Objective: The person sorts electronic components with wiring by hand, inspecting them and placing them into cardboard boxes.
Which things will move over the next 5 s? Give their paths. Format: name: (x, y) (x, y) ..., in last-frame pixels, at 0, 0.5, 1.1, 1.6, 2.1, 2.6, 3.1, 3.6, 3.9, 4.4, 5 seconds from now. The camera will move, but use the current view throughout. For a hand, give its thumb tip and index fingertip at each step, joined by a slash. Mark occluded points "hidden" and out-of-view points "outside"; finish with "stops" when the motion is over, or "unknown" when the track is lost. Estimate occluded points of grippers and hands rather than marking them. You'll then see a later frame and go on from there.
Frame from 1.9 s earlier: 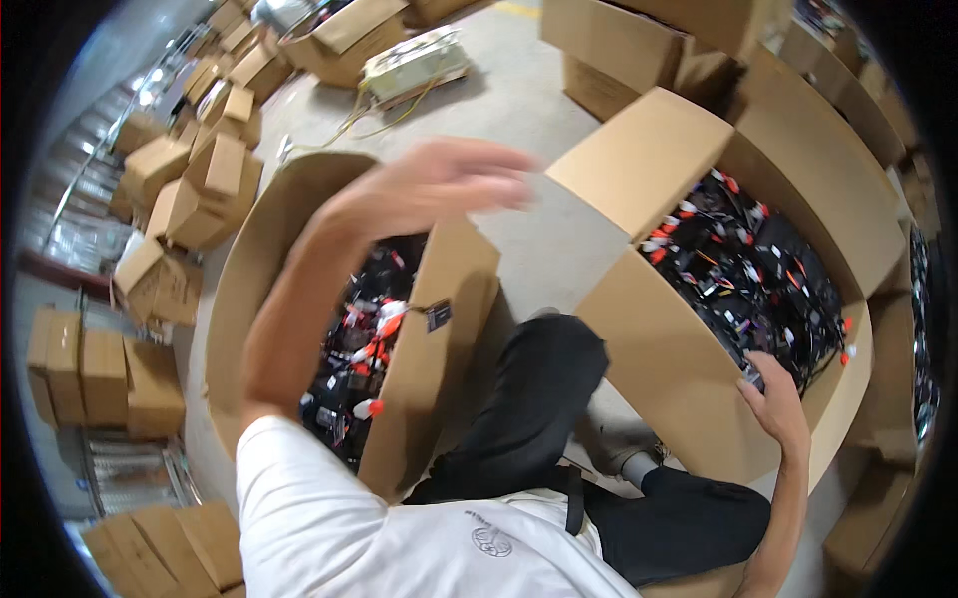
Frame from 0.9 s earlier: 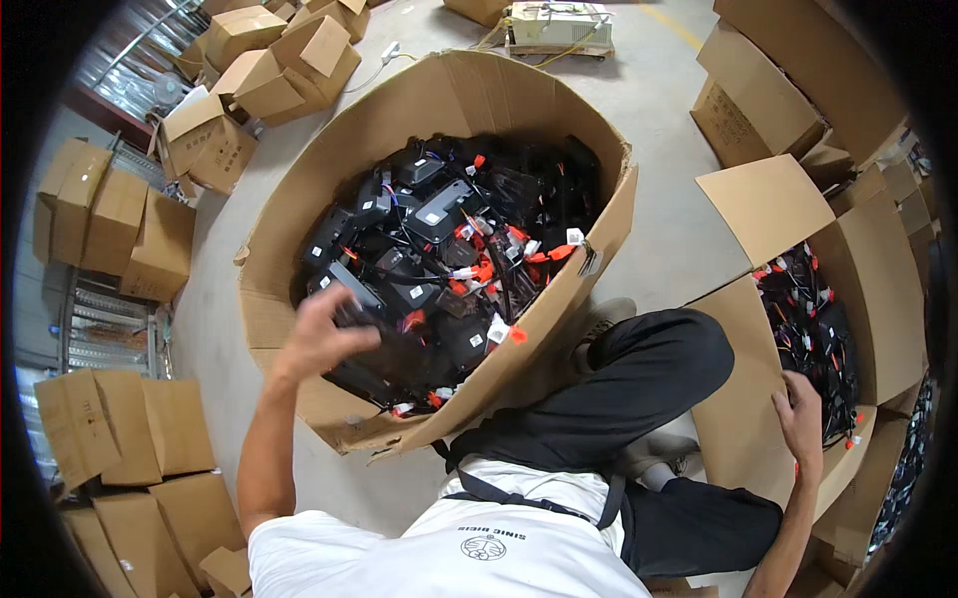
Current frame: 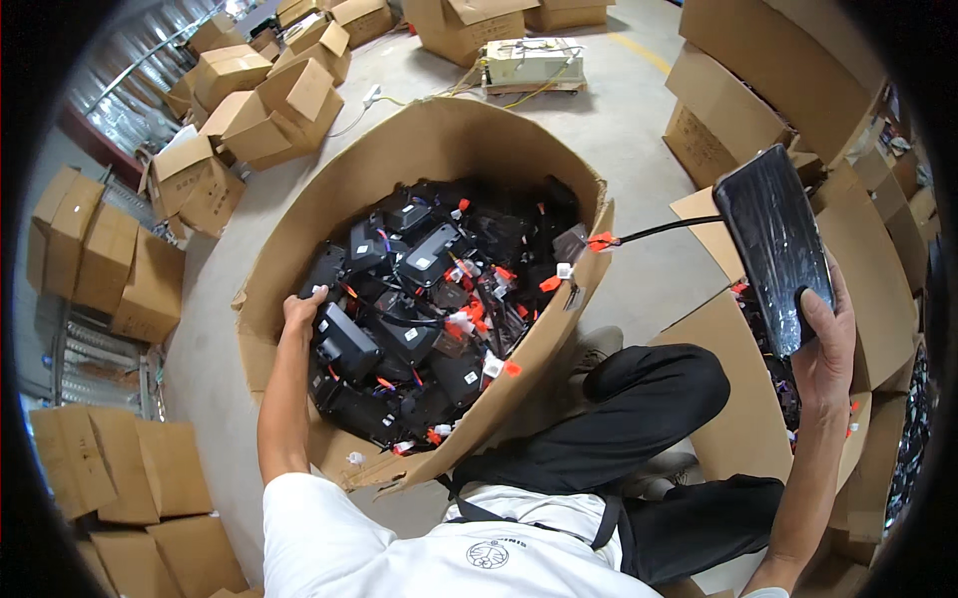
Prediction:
black display unit with cable: (774, 247) (813, 264) (907, 284) (869, 328) (849, 313) (844, 312) hidden hidden hidden hidden hidden
black display unit with cable: (322, 274) (305, 56) (838, 224) (810, 308) (794, 320) (778, 325) (774, 344) (766, 207) (771, 260) (768, 280) (763, 294)
left hand: (328, 289)/(314, 295) (223, 74)/(238, 59) (860, 226)/(855, 213) (839, 282)/(841, 290) (825, 325)/(823, 325) (817, 313)/(813, 307) (805, 296)/(812, 320) (819, 236)/(811, 246) (806, 272)/(794, 272) (794, 282)/(786, 277) (790, 291)/(780, 285)
right hand: (811, 286)/(804, 239) (831, 294)/(817, 281) (860, 290)/(865, 288) (862, 360)/(857, 347) (809, 362)/(824, 347) (847, 362)/(850, 347) (860, 364)/(848, 347) (761, 394)/(740, 366) (830, 379)/(841, 364) (811, 400)/(828, 383) (773, 405)/(789, 382)

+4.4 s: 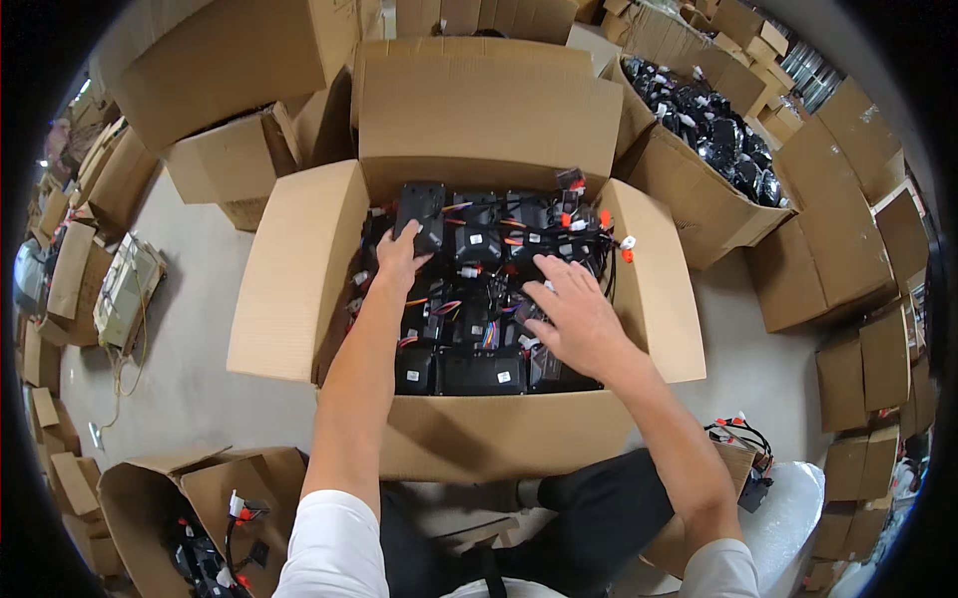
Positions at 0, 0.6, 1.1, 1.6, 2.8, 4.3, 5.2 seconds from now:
black display unit with cable: hidden hidden hidden (251, 560) outside (354, 551) (332, 465)
left hand: (415, 221)/(409, 221) (423, 229)/(414, 231) (422, 234)/(414, 238) (230, 542)/(223, 541) unknown
right hand: (534, 325)/(532, 286) (509, 362)/(498, 326) (498, 366)/(475, 345) (491, 358)/(477, 344) outside (338, 483)/(332, 466) (390, 359)/(349, 379)

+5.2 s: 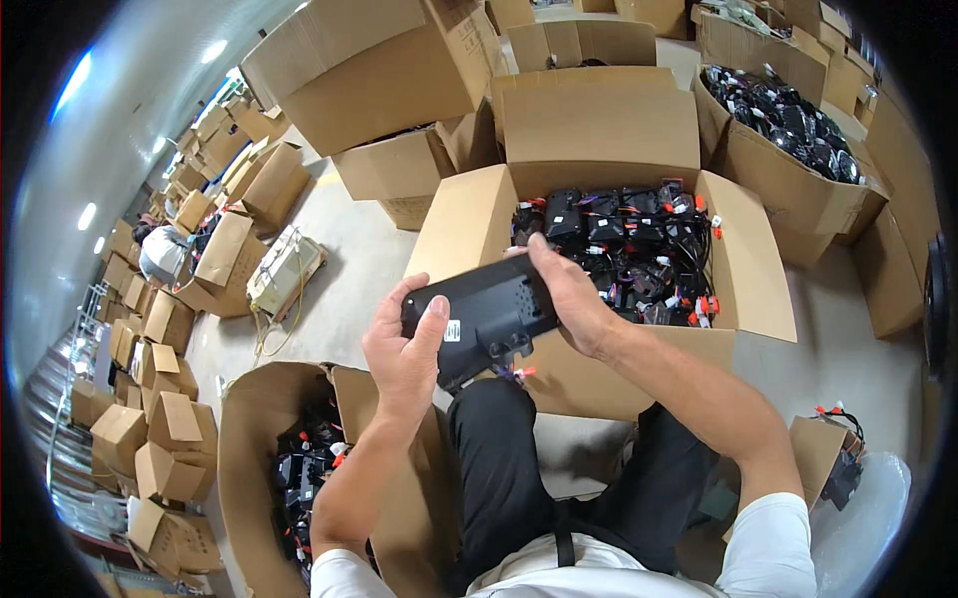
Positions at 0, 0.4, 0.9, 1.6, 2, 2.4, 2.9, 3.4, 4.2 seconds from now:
black display unit with cable: (482, 315) (514, 303) (549, 303) (514, 210) (529, 218) (541, 217) (524, 216) (536, 212) (520, 216)
left hand: (436, 299)/(427, 283) (441, 271)/(463, 276) (530, 321)/(525, 321) (506, 220)/(501, 226) (520, 219)/(519, 230) (533, 223)/(532, 232) (515, 225)/(516, 235) (528, 216)/(536, 230) (260, 442)/(266, 452)
right hand: (535, 239)/(504, 266) (591, 222)/(537, 249) (555, 232)/(552, 246) (622, 238)/(617, 224) (572, 237)/(569, 226) (581, 239)/(575, 220) (560, 232)/(560, 222) (585, 257)/(577, 234) (569, 330)/(581, 325)

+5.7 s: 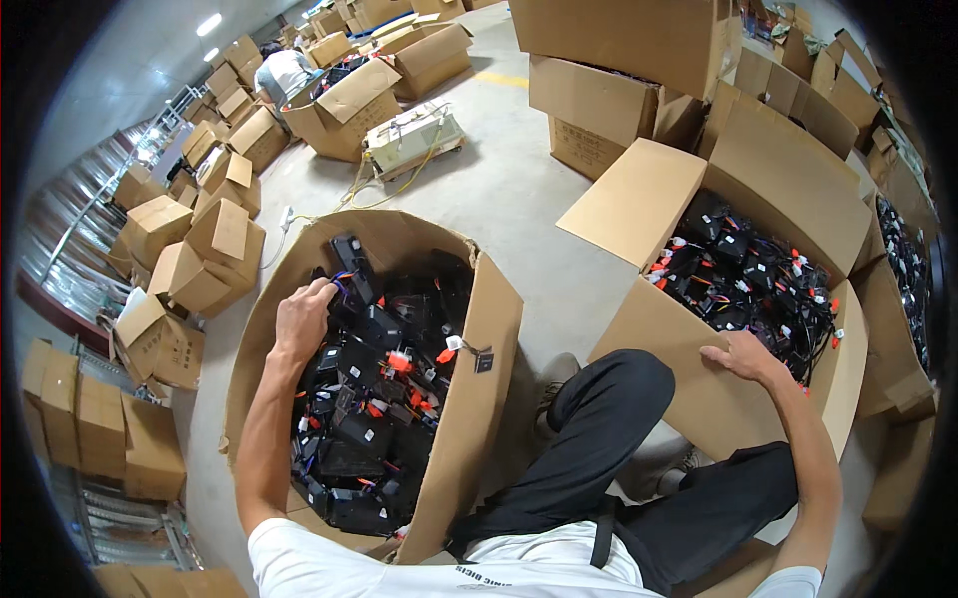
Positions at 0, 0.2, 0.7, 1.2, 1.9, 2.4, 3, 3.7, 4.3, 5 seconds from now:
black display unit with cable: (356, 269) (395, 266) (312, 367) (513, 251) (700, 194) (897, 269) (847, 269) (826, 249) (793, 267) (839, 266)
black display unit with cable: hidden hidden hidden hidden (326, 334) (525, 96) (740, 261) (720, 229) hidden hidden
left hand: (322, 303)/(332, 289) (323, 312)/(336, 298) (287, 315)/(292, 315) (363, 170)/(383, 176) (360, 335)/(355, 329) (492, 144)/(503, 119) (727, 246)/(736, 241) (720, 295)/(748, 254) (695, 231)/(684, 205) (696, 267)/(701, 268)
right hand: (704, 352)/(716, 353) (702, 354)/(713, 352) (703, 353)/(714, 351) (595, 207)/(491, 234) (697, 244)/(693, 215) (746, 287)/(726, 229) (799, 263)/(768, 260) (769, 249)/(739, 257) (779, 265)/(739, 258) (756, 312)/(736, 305)

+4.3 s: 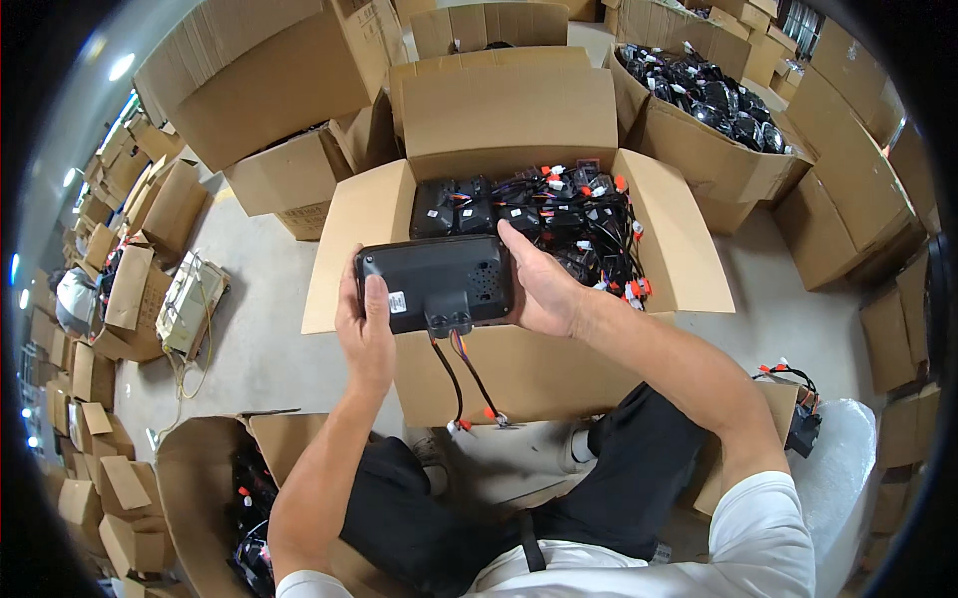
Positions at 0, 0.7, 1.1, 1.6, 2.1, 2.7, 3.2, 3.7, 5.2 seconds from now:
black display unit with cable: (436, 284) (438, 288) (487, 229) (424, 260) (431, 233) (420, 264) stops
black display unit with cable: hidden hidden hidden hidden hidden (267, 492) (201, 486) (260, 517) (520, 316)
left hand: (377, 278)/(364, 250) (385, 325)/(419, 296) (301, 280)/(369, 295) (323, 293)/(316, 285) (395, 305)/(378, 284) (252, 491)/(254, 500) (174, 495)/(187, 503) (146, 526)/(164, 502) (474, 295)/(498, 297)
right hand: (501, 224)/(455, 251) (480, 315)/(475, 303) (524, 212)/(515, 227) (437, 259)/(458, 273) (443, 252)/(453, 273) (474, 258)/(490, 257) (429, 308)/(431, 292) (280, 518)/(234, 450) (509, 203)/(511, 245)

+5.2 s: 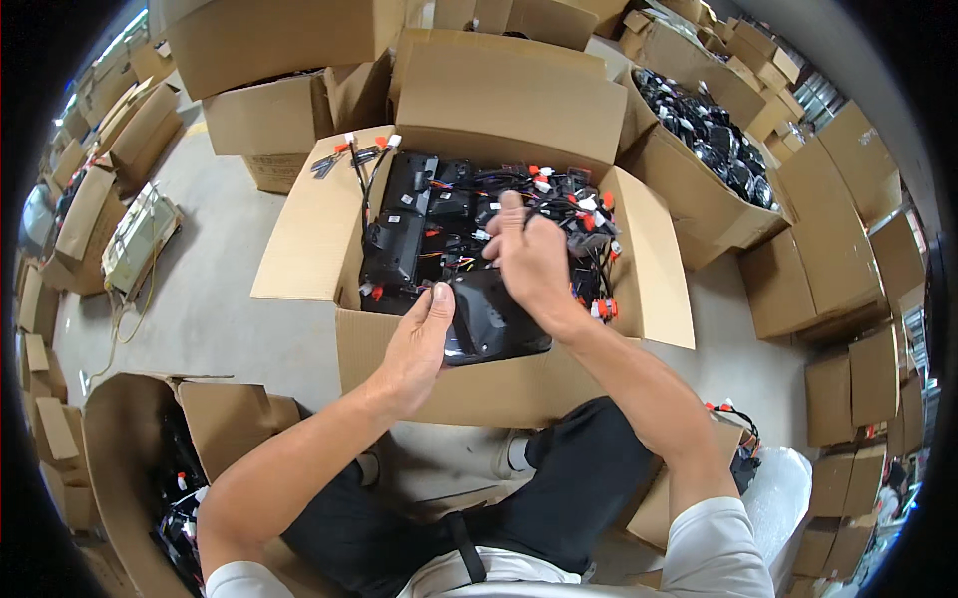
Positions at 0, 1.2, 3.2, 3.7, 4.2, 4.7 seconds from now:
black display unit with cable: (491, 317) (471, 264) (452, 234) (467, 215) (462, 218) hidden
black display unit with cable: hidden hidden hidden hidden (169, 442) (78, 370)
left hand: (448, 286)/(470, 292) (394, 287)/(372, 246) (287, 275)/(276, 258) (179, 514)/(180, 507) (180, 447)/(172, 445) (136, 433)/(86, 397)
right hand: (507, 194)/(493, 239) (512, 275)/(497, 278) (443, 260)/(452, 262) (466, 229)/(473, 244) (471, 244)/(484, 218) (103, 360)/(105, 336)

